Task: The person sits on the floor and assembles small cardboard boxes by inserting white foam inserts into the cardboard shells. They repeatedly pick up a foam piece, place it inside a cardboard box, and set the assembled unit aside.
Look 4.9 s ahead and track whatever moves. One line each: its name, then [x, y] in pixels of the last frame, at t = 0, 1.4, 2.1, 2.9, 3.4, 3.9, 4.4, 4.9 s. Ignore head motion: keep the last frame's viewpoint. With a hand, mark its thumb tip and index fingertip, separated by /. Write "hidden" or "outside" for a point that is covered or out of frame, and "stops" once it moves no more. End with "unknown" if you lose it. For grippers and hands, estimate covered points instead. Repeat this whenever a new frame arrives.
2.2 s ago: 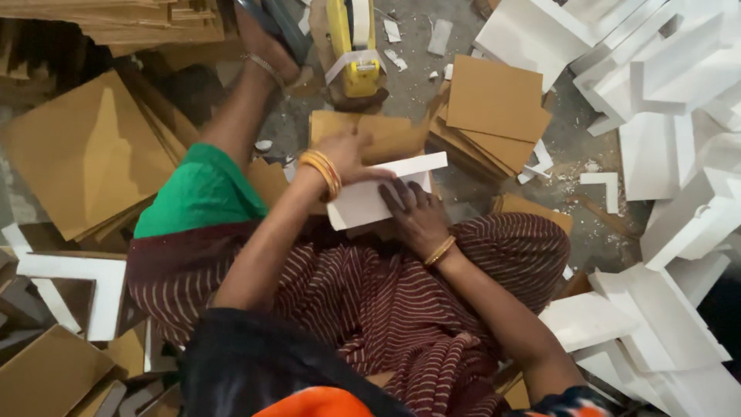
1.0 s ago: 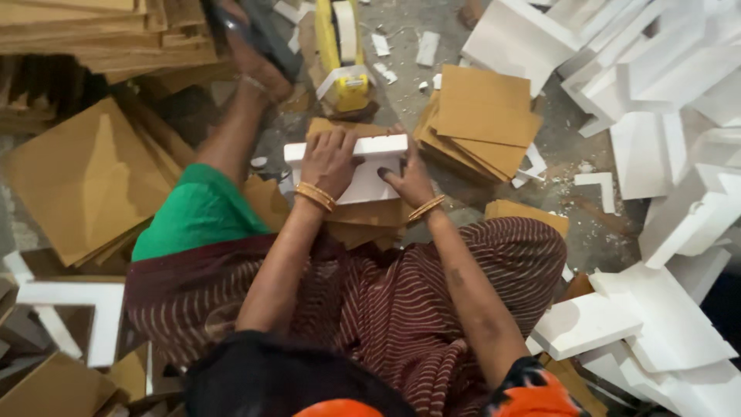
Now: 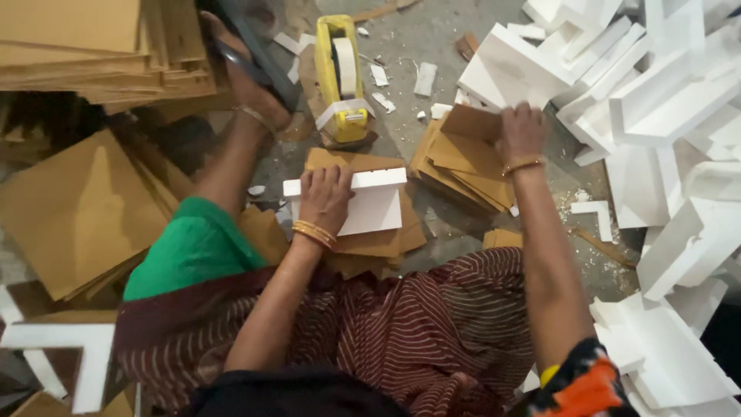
white L-shaped foam piece: [359, 197] [367, 178] [362, 178] [345, 169] [344, 161] [343, 158] [344, 161] [353, 164]
small brown cardboard sheet: [477, 125] [329, 227] [354, 218] [347, 203] [348, 201] [349, 201] [345, 200] [351, 202]
left hand: [351, 192]/[349, 172] [361, 196]/[351, 172] [345, 182]/[348, 166] [336, 175]/[337, 165] [342, 174]/[338, 159] [341, 173]/[337, 156] [338, 171]/[338, 155] [340, 174]/[346, 158]
right hand: [507, 137]/[507, 117] [364, 201]/[356, 187] [366, 192]/[391, 152] [409, 139]/[400, 120] [384, 154]/[383, 158] [390, 168]/[393, 171] [379, 129]/[380, 136] [380, 152]/[370, 149]

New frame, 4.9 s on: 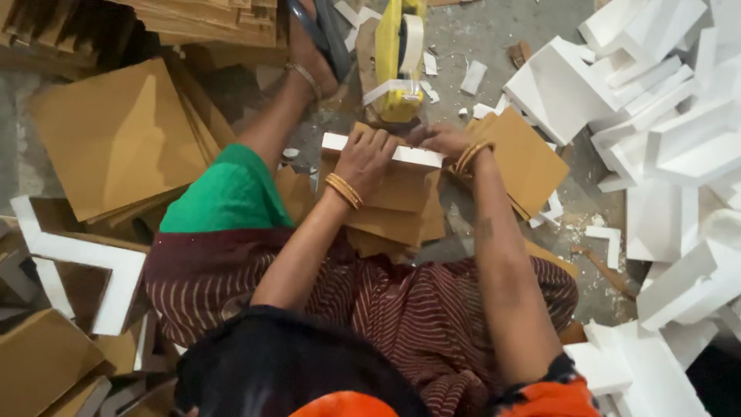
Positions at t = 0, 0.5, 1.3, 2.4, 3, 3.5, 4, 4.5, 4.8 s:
white L-shaped foam piece: [394, 153] [398, 159] [403, 156] [422, 147] [425, 156] [421, 159] [429, 132] [379, 143] [385, 142]
small brown cardboard sheet: [391, 188] [394, 195] [402, 188] [416, 182] [420, 188] [422, 192] [427, 172] [389, 176] [388, 177]
left hand: [383, 160]/[393, 145] [385, 162]/[394, 152] [373, 163]/[377, 142] [395, 160]/[391, 133] [390, 169]/[387, 148] [384, 171]/[384, 150] [407, 177]/[388, 143] [375, 148]/[381, 131] [379, 154]/[382, 132]
right hand: [419, 147]/[409, 143] [423, 176]/[427, 156] [425, 107]/[420, 106] [434, 144]/[440, 140] [402, 144]/[407, 137] [432, 132]/[442, 120] [454, 191]/[467, 174] [447, 164]/[446, 153] [418, 87]/[416, 89]

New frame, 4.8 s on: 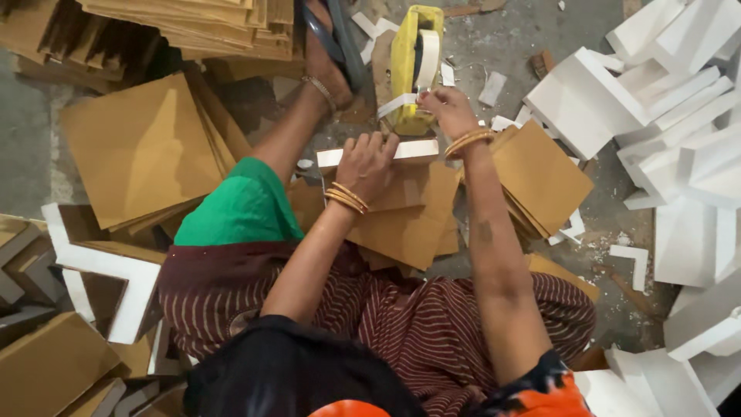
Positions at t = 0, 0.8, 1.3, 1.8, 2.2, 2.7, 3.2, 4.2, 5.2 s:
white L-shaped foam piece: [394, 151] [395, 147] [395, 147] [405, 158] [409, 166] [412, 171] [414, 159] [430, 158] [434, 154]
small brown cardboard sheet: [396, 185] [393, 187] [395, 184] [391, 191] [394, 203] [401, 205] [409, 193] [426, 192] [433, 188]
left hand: [387, 162]/[391, 140] [384, 160]/[393, 139] [388, 157]/[395, 135] [397, 167]/[406, 144] [398, 171]/[410, 155] [360, 168]/[369, 153] [391, 163]/[398, 145] [394, 175]/[395, 152] [387, 168]/[393, 147]
right hand: [428, 96]/[426, 97] [425, 168]/[428, 173] [431, 129]/[426, 129] [430, 143]/[424, 132] [425, 179]/[428, 152] [454, 144]/[451, 121] [423, 154]/[420, 150] [423, 133]/[430, 134] [444, 143]/[461, 132]

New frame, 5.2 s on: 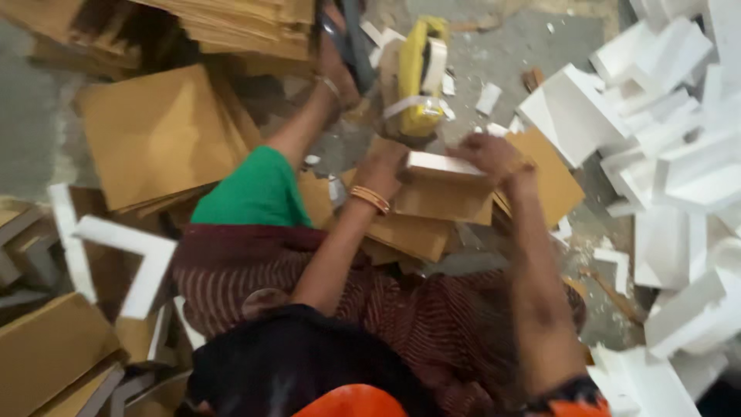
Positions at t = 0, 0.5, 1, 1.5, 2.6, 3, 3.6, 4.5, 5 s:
white L-shaped foam piece: [442, 164] [509, 170] hidden hidden hidden hidden hidden hidden hidden
small brown cardboard sheet: [440, 197] [539, 190] hidden hidden hidden hidden hidden hidden hidden
left hand: [398, 175]/[404, 155] [293, 191]/[286, 176] [289, 220]/[288, 193] [241, 47]/[226, 28] [245, 87]/[241, 73] [270, 208]/[283, 180] [283, 188]/[292, 179] [275, 107]/[272, 100] [319, 158]/[307, 141]
right hand: [453, 154]/[468, 147] [534, 211]/[533, 216] outside [411, 238]/[403, 225] [364, 153]/[365, 156] [423, 212]/[416, 207] [424, 240]/[420, 230] [421, 251]/[422, 242] [421, 256]/[422, 246]

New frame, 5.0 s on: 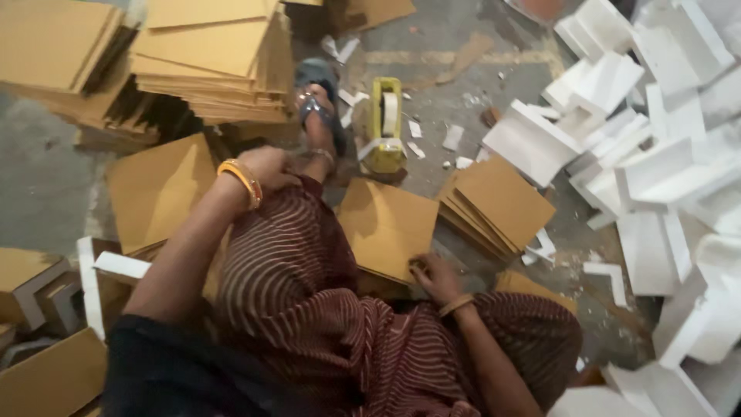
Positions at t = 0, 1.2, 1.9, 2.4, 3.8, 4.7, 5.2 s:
white L-shaped foam piece: [665, 181] [665, 181] [396, 254] [383, 251] [391, 220] [393, 209] [391, 216]
creased brown cardboard shell: [388, 228] [398, 221] [393, 214] [392, 210] [392, 186] [390, 171] hidden
small brown cardboard sheet: [504, 203] [504, 203] [504, 203] [504, 203] [504, 203] [513, 188] [415, 256]
left hand: [299, 185]/[289, 174] [360, 230]/[365, 191] [358, 207]/[362, 181] [363, 212]/[365, 188] [380, 218]/[379, 191] stops
right hand: [413, 267]/[413, 259] [648, 208]/[679, 200] [441, 266]/[440, 262] [427, 260]/[427, 244] [417, 225]/[425, 196] [530, 205]/[543, 189] [465, 254]/[462, 249]

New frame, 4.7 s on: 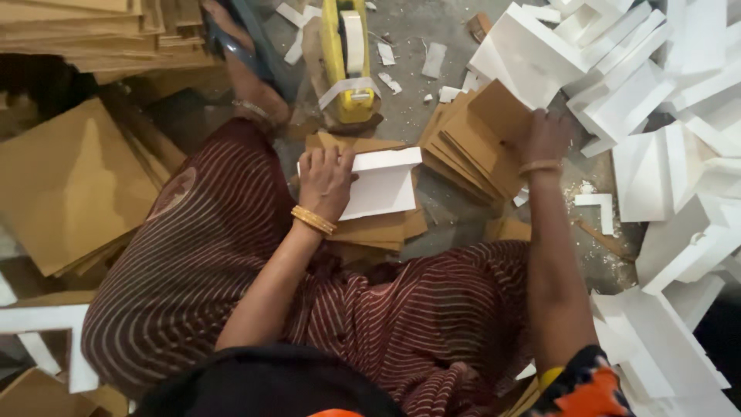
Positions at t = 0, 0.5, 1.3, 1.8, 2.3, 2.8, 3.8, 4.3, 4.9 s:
white L-shaped foam piece: [370, 180] [372, 177] [365, 157] [372, 156] [355, 147] [353, 146] [353, 143] [360, 146] [358, 148]
small brown cardboard sheet: [505, 118] [402, 241] [358, 196] [364, 195] [358, 186] [355, 185] [352, 185] [361, 182] [353, 190]
left hand: [356, 175]/[349, 152] [356, 171]/[353, 149] [337, 172]/[342, 150] [356, 177]/[349, 147] [334, 157]/[335, 137] [338, 159]/[337, 141] [335, 153]/[339, 136] [338, 155]/[339, 133] [344, 158]/[346, 141]
right hand: [522, 135]/[539, 116] [460, 223]/[456, 218] [398, 174]/[417, 143] [379, 175]/[401, 144] [395, 166]/[395, 130] [373, 84]/[377, 83] [411, 125]/[406, 107] [386, 126]/[376, 122] [403, 108]/[400, 103]

